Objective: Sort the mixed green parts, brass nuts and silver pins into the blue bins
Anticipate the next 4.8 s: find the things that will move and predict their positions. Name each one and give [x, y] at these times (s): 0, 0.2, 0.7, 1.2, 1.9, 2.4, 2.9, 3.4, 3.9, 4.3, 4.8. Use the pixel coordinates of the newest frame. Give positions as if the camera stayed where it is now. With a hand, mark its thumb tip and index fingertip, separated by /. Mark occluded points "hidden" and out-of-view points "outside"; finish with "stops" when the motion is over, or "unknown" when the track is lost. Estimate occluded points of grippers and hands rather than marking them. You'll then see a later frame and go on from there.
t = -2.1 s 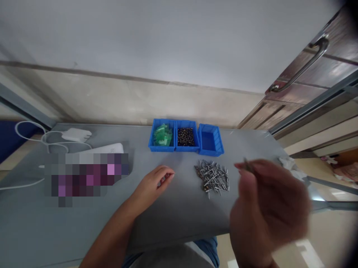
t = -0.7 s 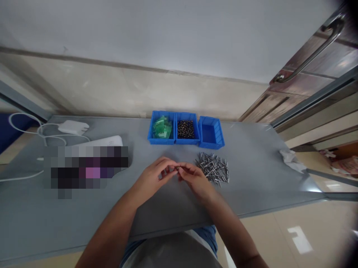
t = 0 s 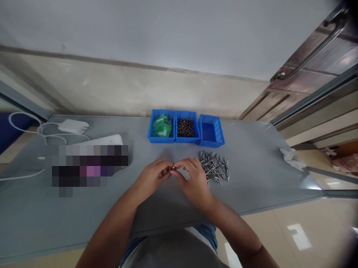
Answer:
silver pin: [172, 168] [175, 168] [176, 168] [175, 167] [210, 128] hidden hidden hidden hidden hidden hidden
silver pin: hidden hidden hidden hidden hidden [198, 165] [196, 163] [177, 170] stops
right hand: [174, 171]/[173, 170] [179, 169]/[177, 167] [177, 171]/[174, 170] [179, 170]/[179, 166] [212, 138]/[215, 127] [200, 167]/[197, 165] [194, 164]/[194, 165] [180, 169]/[178, 172] [180, 166]/[179, 170] [176, 171]/[174, 171] [179, 170]/[176, 170]

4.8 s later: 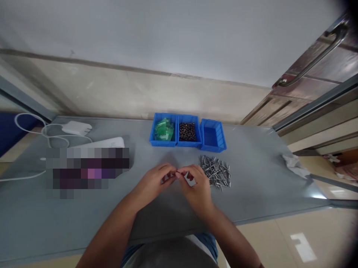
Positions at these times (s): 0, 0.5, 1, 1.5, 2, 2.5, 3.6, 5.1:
silver pin: hidden hidden hidden hidden hidden [198, 169] [181, 175] [212, 136]
right hand: [181, 175]/[178, 175] [178, 176]/[175, 178] [181, 173]/[180, 173] [186, 171]/[185, 172] [200, 151]/[201, 146] [202, 171]/[198, 172] [187, 175]/[183, 173] [214, 144]/[217, 137]

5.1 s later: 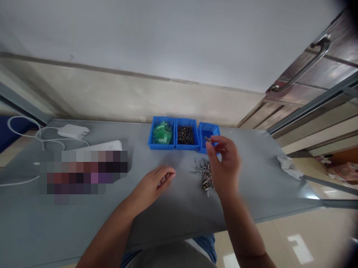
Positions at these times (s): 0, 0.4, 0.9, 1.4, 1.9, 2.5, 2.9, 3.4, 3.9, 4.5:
silver pin: hidden hidden [202, 181] [186, 177] [179, 177] [177, 179] hidden hidden hidden hidden
silver pin: hidden hidden hidden hidden hidden hidden hidden hidden [199, 180] [181, 179]
left hand: [173, 177]/[176, 176] [173, 179]/[177, 178] [175, 179]/[177, 180] [178, 182]/[181, 178] [177, 182]/[179, 180] [175, 182]/[177, 181] [173, 179]/[176, 179] [173, 179]/[177, 179] [174, 179]/[178, 179] [177, 182]/[182, 180]
right hand: [212, 147]/[214, 141] [207, 188]/[205, 185] [204, 183]/[202, 183] [190, 178]/[185, 176] [183, 178]/[177, 177] [178, 182]/[178, 177] unknown

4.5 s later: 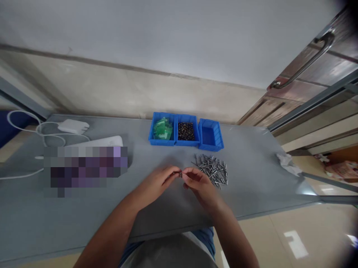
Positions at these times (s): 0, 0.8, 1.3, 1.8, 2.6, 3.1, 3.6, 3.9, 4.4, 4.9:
handful of small metal parts: [169, 178] [166, 177] [165, 176] [166, 176] [167, 175] [166, 175] [166, 173] [163, 172] [162, 172] [165, 173]
silver pin: [181, 173] [179, 174] [175, 173] [247, 144] hidden hidden hidden hidden hidden hidden
silver pin: hidden hidden hidden hidden [193, 170] [179, 162] [177, 168] [175, 167] [176, 166] [174, 169]
left hand: [177, 177]/[182, 174] [175, 176]/[179, 176] [174, 176]/[175, 176] [175, 175]/[177, 175] [174, 175]/[178, 176] [174, 175]/[176, 174] [175, 173]/[175, 172] [173, 170]/[174, 169] [171, 170]/[172, 170] [173, 173]/[173, 174]
right hand: [185, 176]/[184, 173] [181, 174]/[176, 173] [177, 176]/[176, 171] [239, 153]/[255, 141] [198, 170]/[194, 171] [181, 164]/[176, 161] [180, 166]/[179, 163] [178, 169]/[176, 165] [180, 167]/[180, 164] [177, 172]/[174, 166]

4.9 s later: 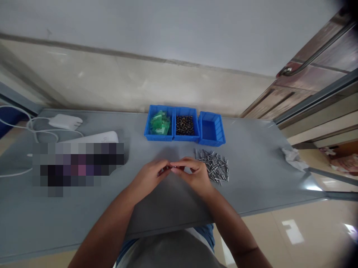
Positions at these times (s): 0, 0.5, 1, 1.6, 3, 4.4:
silver pin: [171, 167] [172, 166] [183, 161] hidden hidden hidden
silver pin: hidden hidden hidden [195, 164] [172, 166] hidden
right hand: [174, 170]/[171, 163] [173, 169]/[168, 169] [191, 165]/[191, 162] [197, 167]/[195, 163] [175, 172]/[171, 167] [216, 144]/[226, 132]

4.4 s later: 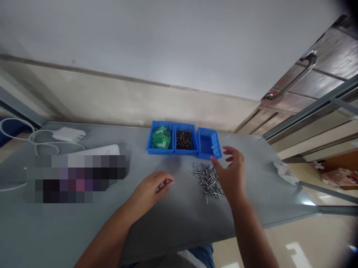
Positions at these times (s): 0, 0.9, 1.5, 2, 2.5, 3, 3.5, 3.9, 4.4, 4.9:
silver pin: hidden [177, 181] [177, 177] [228, 162] hidden hidden hidden hidden hidden hidden
silver pin: hidden hidden hidden hidden [193, 171] [190, 167] [174, 180] [176, 180] [256, 161] hidden
right hand: [215, 158]/[223, 147] [176, 183]/[174, 183] [182, 178]/[180, 176] [234, 161]/[235, 157] [193, 174]/[194, 171] [196, 170]/[194, 170] [175, 183]/[174, 187] [180, 184]/[178, 180] [257, 170]/[264, 167] [203, 174]/[201, 172]

